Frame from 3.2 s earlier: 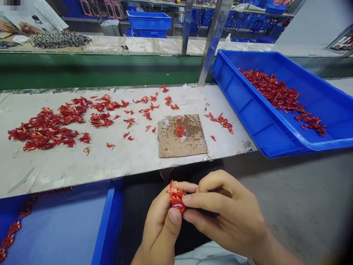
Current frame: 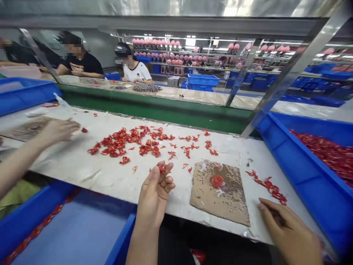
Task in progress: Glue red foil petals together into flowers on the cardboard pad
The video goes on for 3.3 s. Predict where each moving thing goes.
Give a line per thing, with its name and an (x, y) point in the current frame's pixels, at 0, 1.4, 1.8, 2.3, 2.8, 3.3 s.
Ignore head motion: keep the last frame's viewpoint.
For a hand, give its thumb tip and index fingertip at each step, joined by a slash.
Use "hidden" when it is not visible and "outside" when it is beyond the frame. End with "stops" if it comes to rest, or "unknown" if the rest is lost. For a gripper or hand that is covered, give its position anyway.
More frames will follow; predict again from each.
red foil flower: (162, 169) (182, 171) (186, 173) (194, 176) (205, 180) (217, 195)
left hand: (159, 167)/(164, 162) (183, 174)/(177, 173) (186, 177)/(183, 167) (191, 179)/(191, 168) (203, 182)/(202, 174) (217, 193)/(221, 186)
right hand: (262, 208)/(264, 202) (230, 179)/(227, 180) (224, 175)/(222, 175) (223, 176)/(222, 176) (230, 177)/(228, 176) (224, 192)/(220, 193)

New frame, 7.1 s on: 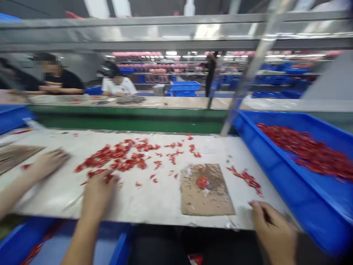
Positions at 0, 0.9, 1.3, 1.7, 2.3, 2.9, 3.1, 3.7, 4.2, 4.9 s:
red foil flower: hidden hidden (150, 180) (157, 180) (173, 193) (181, 199) (180, 197) (177, 196) (181, 199) (180, 202)
right hand: (254, 205)/(251, 206) (227, 175)/(224, 176) (232, 182)/(232, 177) (229, 181)/(232, 179) (182, 195)/(173, 189) (188, 201)/(186, 208) (189, 199)/(186, 200) (185, 209)/(180, 205) (192, 209)/(184, 208) (193, 214)/(185, 210)

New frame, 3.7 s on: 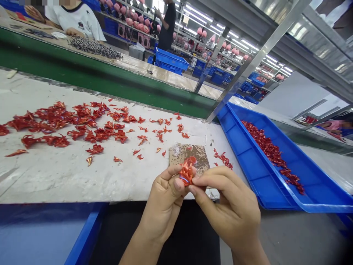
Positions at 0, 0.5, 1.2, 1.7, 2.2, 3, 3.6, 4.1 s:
red foil flower: (186, 174) (191, 177) (191, 180) (196, 181) (199, 183) (205, 190) (201, 188) (198, 186)
left hand: (183, 177)/(185, 168) (191, 182)/(187, 170) (189, 186)/(191, 171) (195, 188)/(195, 175) (200, 194)/(199, 176) (201, 197)/(207, 182) (203, 195)/(204, 181) (205, 194)/(193, 178)
right hand: (194, 187)/(195, 183) (201, 187)/(200, 186) (201, 192)/(203, 188) (208, 189)/(207, 190) (206, 187)/(204, 176) (208, 190)/(206, 178) (211, 181)/(209, 184) unknown

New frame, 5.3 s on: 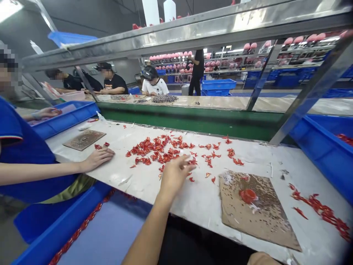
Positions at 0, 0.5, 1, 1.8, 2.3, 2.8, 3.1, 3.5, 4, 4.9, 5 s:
red foil flower: hidden (147, 161) (167, 168) (225, 188) (217, 189) (217, 194) (221, 193) (234, 195) (237, 200) (203, 180) (205, 180)
small red foil petal: (301, 213) (301, 213) (301, 213) hidden hidden (252, 195) (260, 193) (262, 196) (248, 210) (246, 221) (243, 220)
left hand: (193, 165)/(190, 156) (153, 162)/(152, 159) unknown

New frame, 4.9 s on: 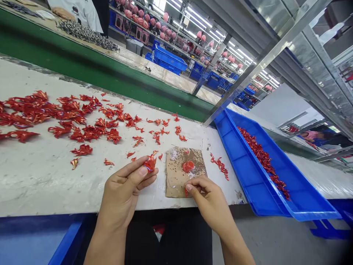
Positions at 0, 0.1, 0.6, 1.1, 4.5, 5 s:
red foil flower: (151, 164) (154, 163) (164, 168) (190, 195) hidden hidden
left hand: (148, 166)/(145, 158) (150, 166)/(148, 159) (164, 169)/(161, 161) (191, 194)/(194, 184) (3, 138)/outside unknown
right hand: (189, 184)/(187, 189) (186, 185)/(184, 190) (195, 183)/(192, 186) (197, 191)/(195, 192) unknown

